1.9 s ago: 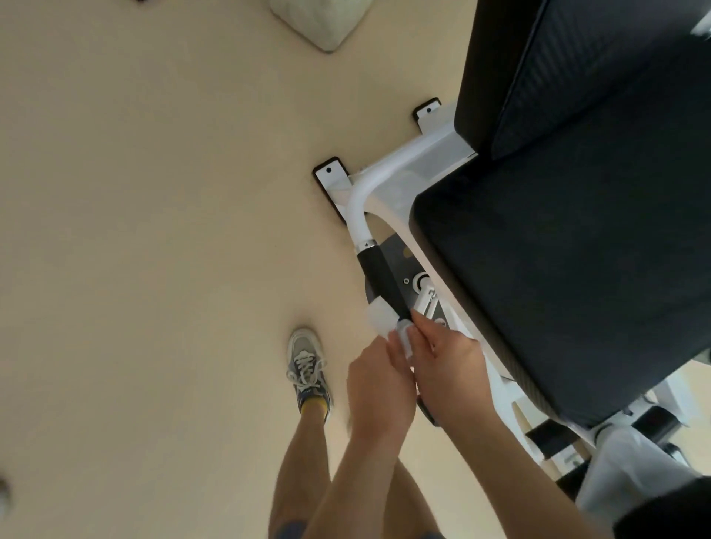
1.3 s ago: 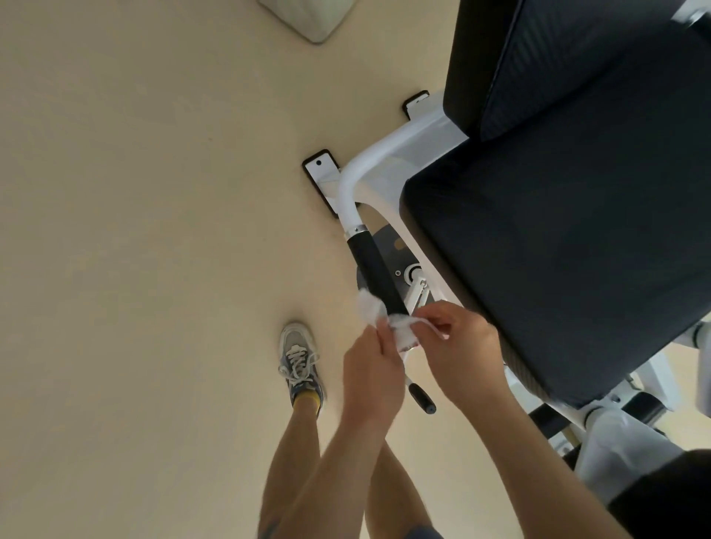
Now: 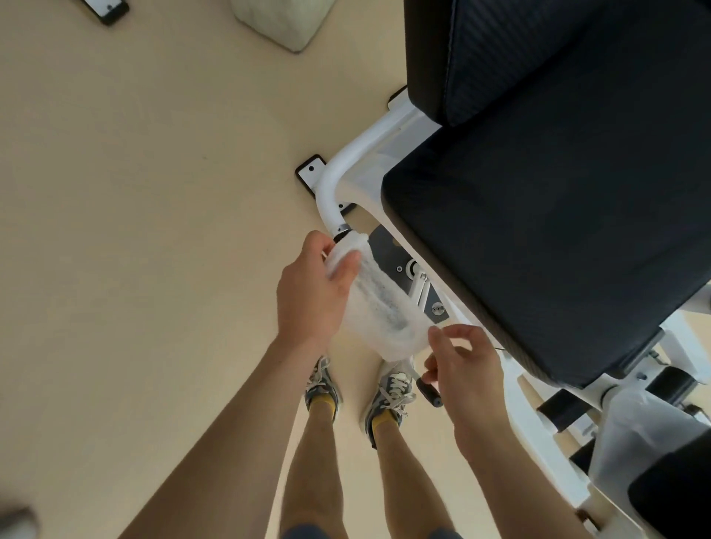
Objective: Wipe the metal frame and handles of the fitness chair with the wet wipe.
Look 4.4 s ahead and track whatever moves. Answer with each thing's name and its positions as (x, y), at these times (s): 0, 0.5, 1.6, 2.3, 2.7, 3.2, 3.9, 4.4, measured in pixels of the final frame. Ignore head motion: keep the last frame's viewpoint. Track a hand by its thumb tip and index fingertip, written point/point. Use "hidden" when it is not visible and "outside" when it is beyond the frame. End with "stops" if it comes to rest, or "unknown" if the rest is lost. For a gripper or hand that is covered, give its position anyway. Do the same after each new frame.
white wet wipe: (380, 302) (343, 240) (372, 292) (435, 396) (414, 394) (412, 382) (424, 406) (408, 383)
left hand: (359, 248)/(337, 253) (319, 259)/(323, 248) (323, 268)/(336, 258) (391, 402)/(402, 393) (417, 379)/(428, 374) (416, 362)/(423, 363) (412, 401)/(410, 399) (405, 380)/(422, 379)
right hand: (434, 331)/(440, 332) (342, 255)/(366, 234) (366, 303)/(393, 265) (438, 403)/(435, 388) (422, 369)/(402, 379) (414, 360)/(401, 360) (433, 402)/(418, 389) (411, 374)/(415, 391)

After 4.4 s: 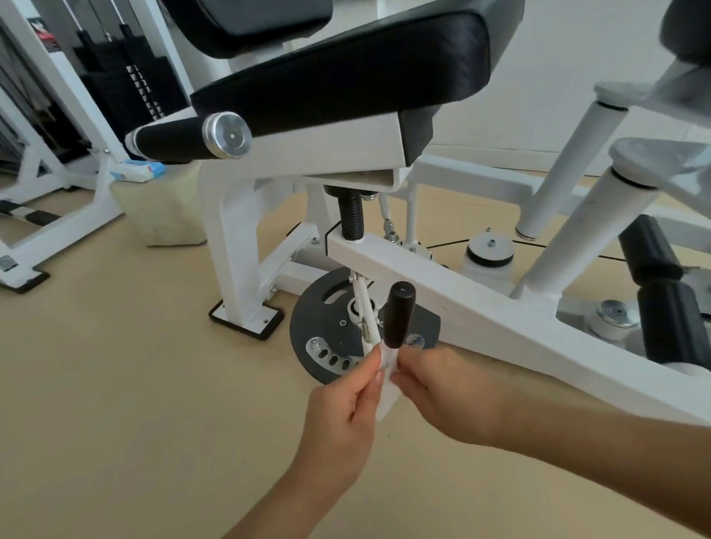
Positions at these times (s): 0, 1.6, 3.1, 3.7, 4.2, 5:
white wet wipe: (388, 378) (403, 262) (501, 330) hidden hidden (639, 385)
left hand: (380, 375)/(397, 344) (389, 291)/(399, 286) (480, 326)/(507, 268) (498, 309)/(542, 258) (540, 357)/(565, 312) (613, 379)/(668, 335)
right hand: (391, 371)/(407, 383) (421, 238)/(426, 236) (517, 339)/(515, 301) (496, 336)/(494, 297) (538, 353)/(544, 308) (647, 435)/(677, 373)

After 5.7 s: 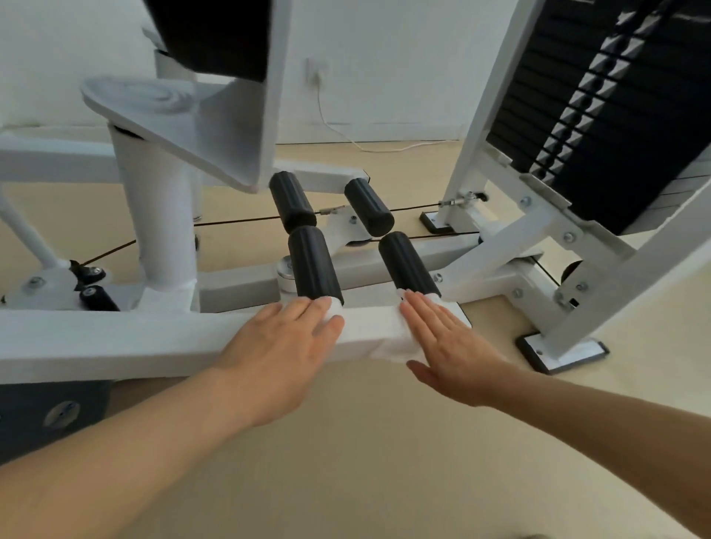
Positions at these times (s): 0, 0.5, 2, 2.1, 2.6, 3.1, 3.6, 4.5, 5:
white wet wipe: (389, 336) (410, 323) (347, 324) (341, 313) (359, 299) (380, 326) (367, 302) (325, 266) (364, 360)
left hand: (305, 350)/(348, 303) (349, 369)/(374, 332) (344, 320)/(310, 319) (348, 314)/(305, 311) (336, 276)/(300, 253) (370, 314)/(358, 318) (345, 287)/(344, 282) (353, 289)/(332, 254) (355, 354)/(372, 369)
right hand: (408, 359)/(406, 298) (444, 360)/(434, 302) (376, 336)/(350, 323) (372, 333)/(350, 321) (374, 300)/(358, 278) (375, 295)/(369, 289) (382, 273)/(372, 261) (368, 281)/(352, 256) (355, 337)/(336, 316)

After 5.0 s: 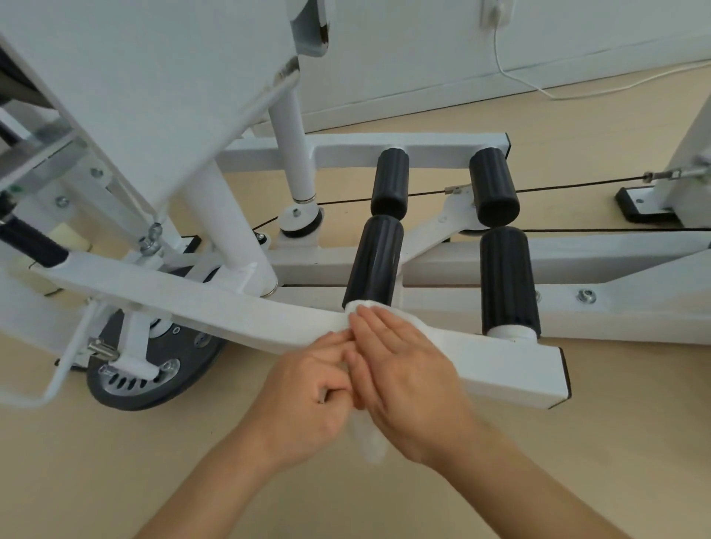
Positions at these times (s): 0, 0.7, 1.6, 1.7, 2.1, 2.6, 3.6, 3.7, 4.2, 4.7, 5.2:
white wet wipe: (370, 383) (489, 353) (475, 268) (474, 305) (520, 317) (504, 353) (554, 343) (514, 341) (464, 381) (454, 355) (437, 343)
left hand: (345, 375)/(363, 399) (399, 348)/(407, 340) (446, 325)/(443, 329) (446, 329)/(443, 332) (449, 324)/(456, 318) (453, 338)/(471, 337) (427, 372)/(447, 339) (431, 376)/(454, 341) (464, 408)/(438, 358) (406, 335)/(410, 350) (360, 368)/(373, 325)
right hand: (356, 356)/(363, 324) (475, 352)/(531, 322) (495, 241)/(521, 222) (496, 281)/(509, 261) (549, 313)/(542, 315) (487, 357)/(503, 352) (538, 398)/(515, 340) (490, 395)/(465, 339) (460, 350)/(446, 353) (540, 299)/(526, 310) (465, 381)/(461, 328)

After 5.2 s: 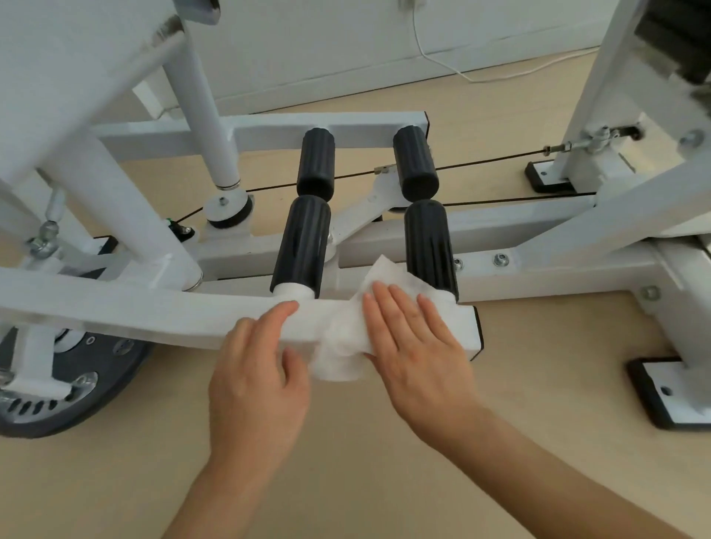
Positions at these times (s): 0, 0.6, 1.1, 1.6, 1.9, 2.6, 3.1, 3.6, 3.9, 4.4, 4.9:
white wet wipe: (367, 317) (424, 317) (160, 331) (113, 284) (122, 282) (151, 273) (62, 163) (145, 242) (121, 216) (125, 292) (166, 307)
left hand: (290, 350)/(299, 305) (227, 360)/(282, 313) (125, 350)/(145, 295) (87, 340)/(101, 282) (74, 308)/(112, 294) (114, 250)/(133, 260) (36, 168)/(12, 116) (143, 236)/(136, 221) (113, 189)/(100, 167) (107, 323)/(133, 289) (141, 323)/(175, 286)
right hand: (394, 349)/(388, 299) (430, 354)/(404, 310) (198, 336)/(140, 292) (117, 331)/(141, 281) (113, 313)/(164, 258) (158, 270)/(169, 263) (101, 184)/(95, 169) (148, 271)/(150, 237) (132, 253)/(121, 165) (120, 329)/(140, 314) (185, 324)/(180, 336)

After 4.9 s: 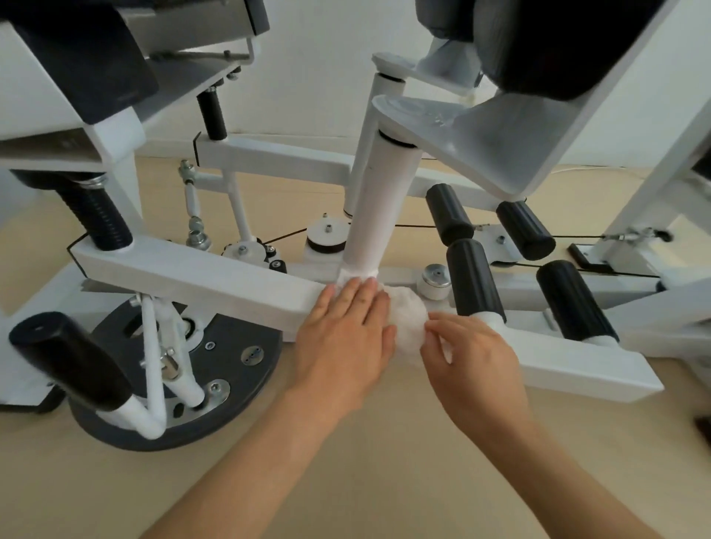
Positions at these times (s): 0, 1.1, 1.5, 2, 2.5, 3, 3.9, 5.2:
white wet wipe: (402, 317) (466, 333) (488, 338) (516, 334) (504, 351) (579, 368) (673, 353) (609, 327)
left hand: (395, 328)/(382, 299) (394, 373)/(430, 325) (403, 350)/(425, 324) (414, 381)/(444, 342) (475, 376)/(489, 334) (549, 408)/(542, 366) (661, 287)/(643, 302) (585, 343)/(579, 307)
right hand: (430, 335)/(424, 345) (412, 366)/(408, 312) (492, 384)/(508, 325) (543, 391)/(549, 324) (589, 405)/(542, 345) (612, 392)/(580, 360) (667, 343)/(638, 345) (626, 340)/(606, 308)

